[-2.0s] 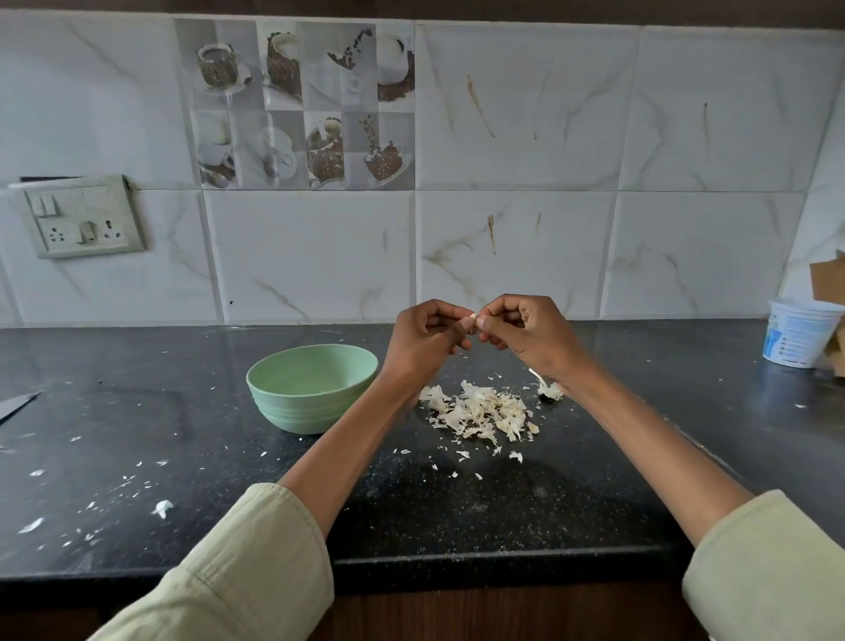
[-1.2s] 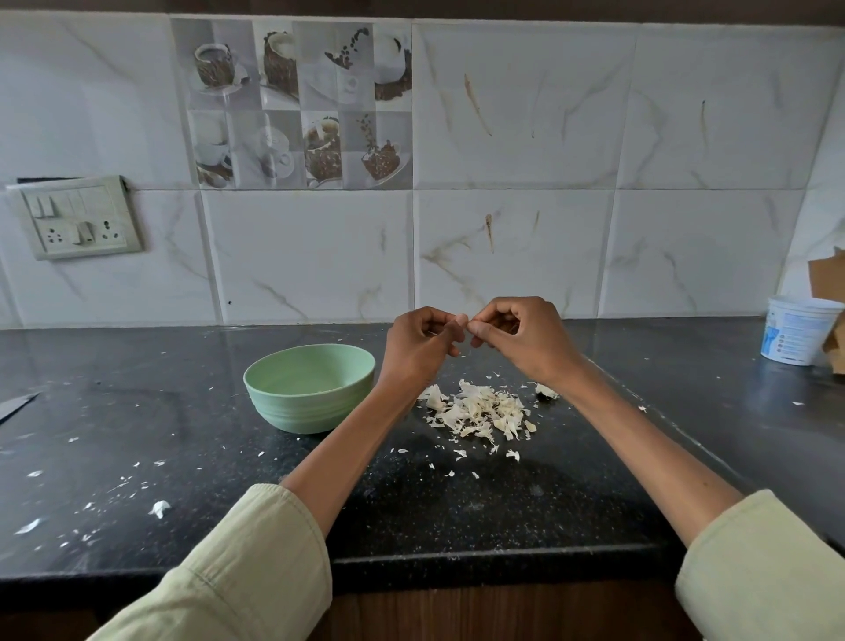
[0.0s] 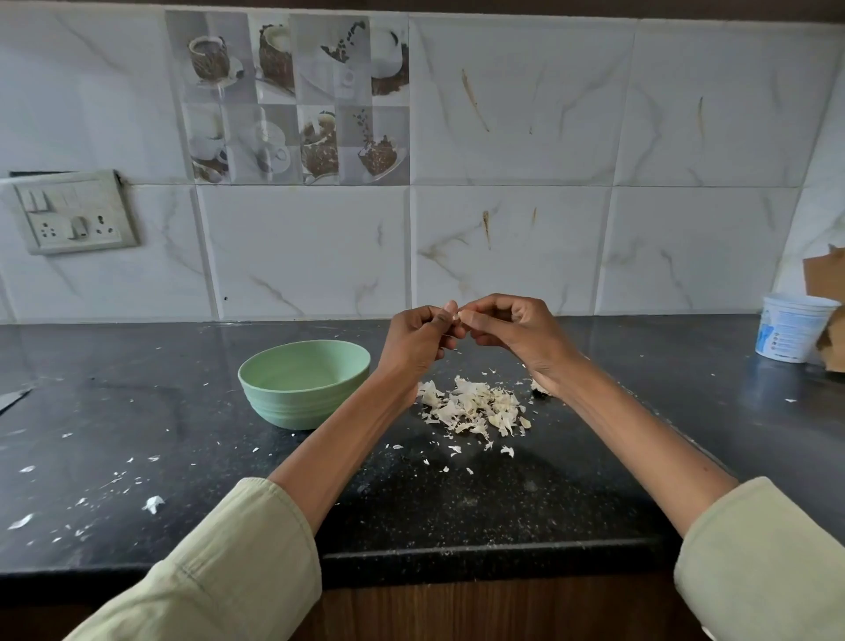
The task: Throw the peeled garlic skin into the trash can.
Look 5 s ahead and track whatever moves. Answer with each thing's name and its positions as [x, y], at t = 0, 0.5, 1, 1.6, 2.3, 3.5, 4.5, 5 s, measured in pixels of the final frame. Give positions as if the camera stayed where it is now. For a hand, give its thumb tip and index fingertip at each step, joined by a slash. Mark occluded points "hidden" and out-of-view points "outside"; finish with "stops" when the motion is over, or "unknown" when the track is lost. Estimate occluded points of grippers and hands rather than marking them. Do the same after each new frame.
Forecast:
left hand: [453, 304]/[459, 327] [469, 316]/[468, 337] [468, 324]/[463, 321] [462, 320]/[455, 324] [458, 317]/[453, 325] [461, 325]/[459, 327] [326, 323]/[326, 345] [423, 330]/[441, 333]
right hand: [467, 321]/[464, 316] [483, 304]/[474, 306] [481, 314]/[473, 309] [469, 326]/[470, 318] [470, 321]/[465, 311] [479, 331]/[487, 318] [518, 398]/[516, 399] [495, 408]/[491, 403]

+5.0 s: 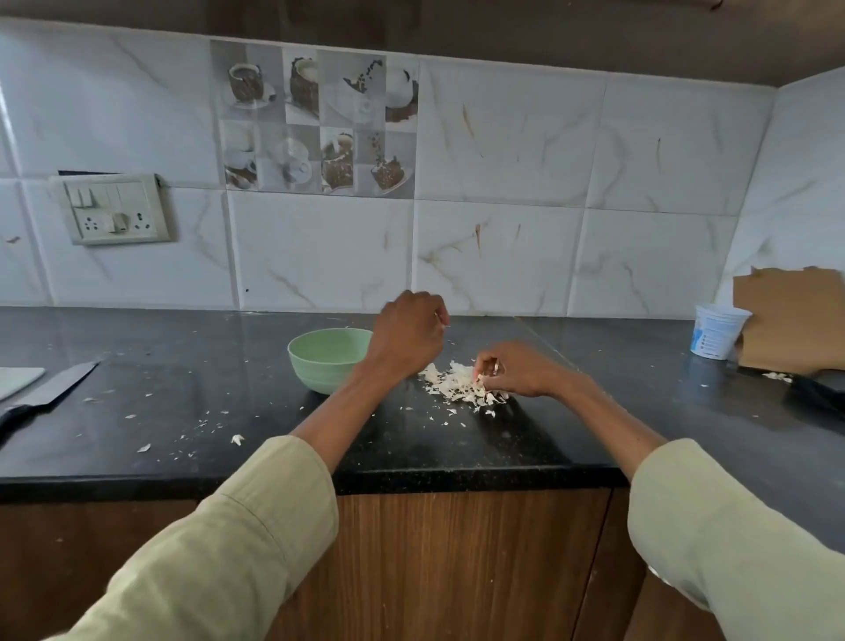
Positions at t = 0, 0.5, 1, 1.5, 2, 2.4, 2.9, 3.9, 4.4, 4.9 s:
garlic clove with thin pointed tip: hidden [484, 363] [469, 345] [468, 342] [467, 338] [454, 335] hidden hidden hidden [462, 376]
left hand: [431, 322]/[444, 325] [470, 340]/[471, 354] [459, 351]/[462, 341] [465, 347]/[462, 345] [462, 336]/[461, 345] [447, 335]/[452, 347] [445, 318]/[450, 339] [451, 339]/[456, 352] [433, 343]/[447, 347] [427, 341]/[441, 349]
right hand: [482, 384]/[479, 381] [484, 365]/[482, 359] [473, 341]/[471, 344] [471, 337]/[473, 347] [466, 335]/[470, 349] [458, 332]/[464, 340] [456, 319]/[465, 339] [473, 346]/[489, 360] [478, 364]/[470, 364] [461, 380]/[461, 376]

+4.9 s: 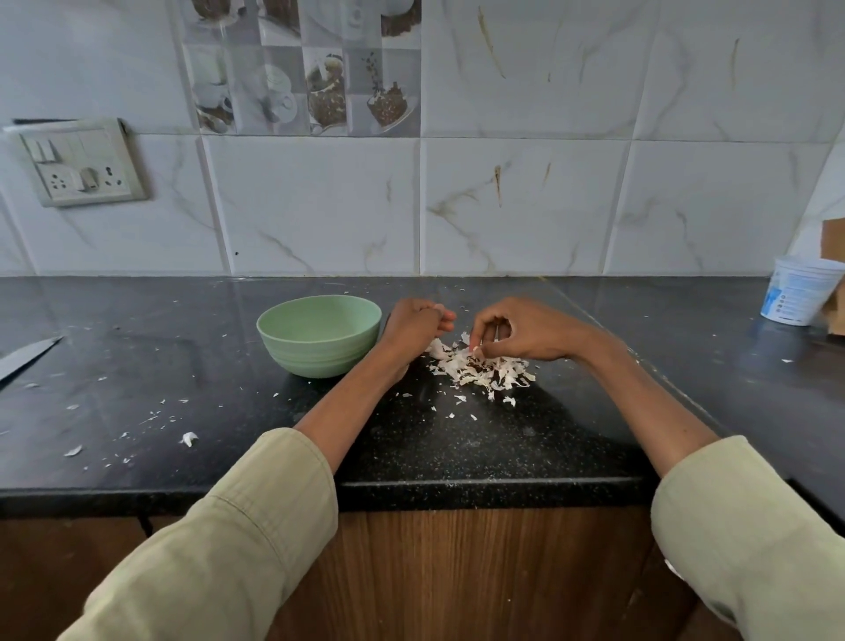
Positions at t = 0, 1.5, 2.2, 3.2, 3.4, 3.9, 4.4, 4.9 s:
garlic clove with thin pointed tip: [475, 352] [460, 296] [464, 302] [459, 300] [460, 302] [459, 302] [460, 304] [457, 310]
garlic bulb remnant with stem: [547, 343] [547, 343] [547, 343] [547, 343] [547, 343] [500, 389] hidden hidden
left hand: [433, 309]/[450, 318] [464, 300]/[457, 302] [457, 300]/[453, 297] [459, 304]/[456, 305] [458, 304]/[457, 305] [454, 303]/[454, 306] [454, 301]/[455, 306] [446, 304]/[453, 311]
right hand: [473, 357]/[474, 352] [467, 305]/[468, 298] [476, 328]/[479, 315] [510, 354]/[506, 346] [511, 400]/[504, 389] [502, 391]/[489, 386] [509, 348]/[502, 351] [509, 374]/[514, 371]

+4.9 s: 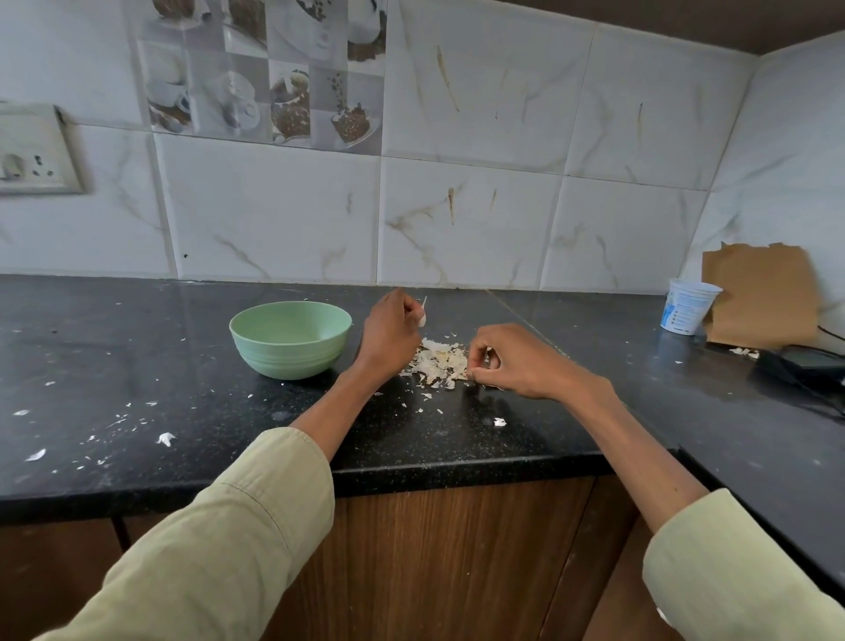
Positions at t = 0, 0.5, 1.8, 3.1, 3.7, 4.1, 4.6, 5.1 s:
garlic clove with thin pointed tip: [421, 317] [417, 313] [420, 313] [470, 328] [479, 337] [480, 345] [457, 321] [431, 294]
left hand: [411, 312]/[418, 318] [397, 322]/[409, 318] [408, 313]/[415, 311] [487, 370]/[484, 366] [455, 303]/[455, 320] [436, 312]/[434, 322] [434, 310]/[433, 320] [427, 298]/[429, 297]
right hand: [468, 374]/[473, 371] [476, 374]/[486, 360] [456, 326]/[444, 328] [475, 331]/[475, 328] [480, 331]/[483, 332] [483, 348]/[482, 344] [484, 300]/[481, 303] [439, 300]/[438, 293]

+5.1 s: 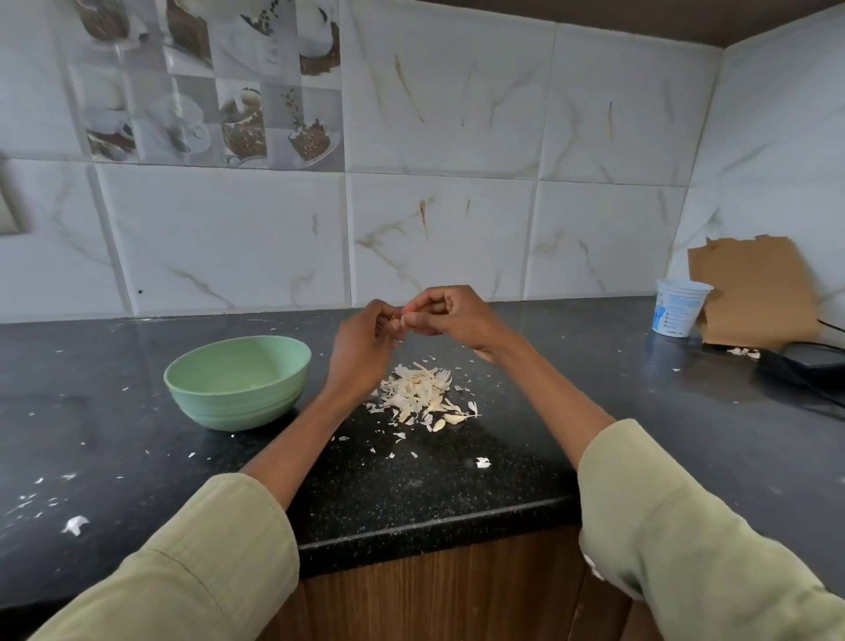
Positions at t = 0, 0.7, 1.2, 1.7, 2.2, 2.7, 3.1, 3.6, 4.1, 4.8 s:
left hand: [397, 322]/[399, 321] [397, 307]/[392, 308] [393, 309]/[395, 311] [389, 314]/[392, 318] [420, 330]/[414, 345] [411, 314]/[403, 315] [403, 315]/[402, 321] [392, 319]/[395, 325] [408, 319]/[403, 333] [403, 324]/[413, 334]
right hand: [410, 323]/[409, 315] [404, 315]/[404, 309] [405, 312]/[412, 307] [407, 315]/[405, 314] [420, 305]/[416, 307] [416, 317]/[416, 310] [411, 326]/[418, 318] [409, 325]/[415, 314] [411, 322]/[410, 310] [417, 315]/[415, 310]

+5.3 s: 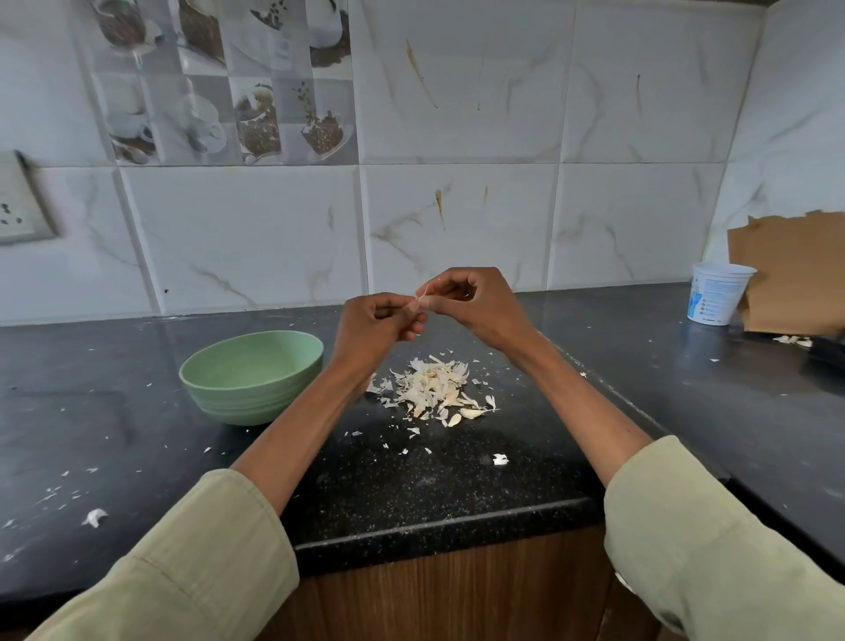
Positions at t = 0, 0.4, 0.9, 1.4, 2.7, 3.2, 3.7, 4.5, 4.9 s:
garlic clove with thin pointed tip: [419, 301] [419, 296] [423, 301] [418, 299] [417, 304] [426, 303] [427, 297] [305, 328] hidden
left hand: [417, 306]/[416, 309] [422, 303]/[416, 296] [427, 311]/[421, 304] [417, 308]/[416, 310] [415, 299]/[424, 319] [418, 309]/[419, 317] [430, 339]/[423, 346] [273, 287]/[293, 284] [406, 294]/[394, 304]
right hand: [423, 300]/[426, 297] [424, 286]/[426, 287] [430, 296]/[430, 294] [424, 290]/[426, 294] [429, 307]/[424, 301] [434, 311]/[430, 300] [434, 307]/[435, 302] [306, 317]/[311, 316] [417, 364]/[425, 359]

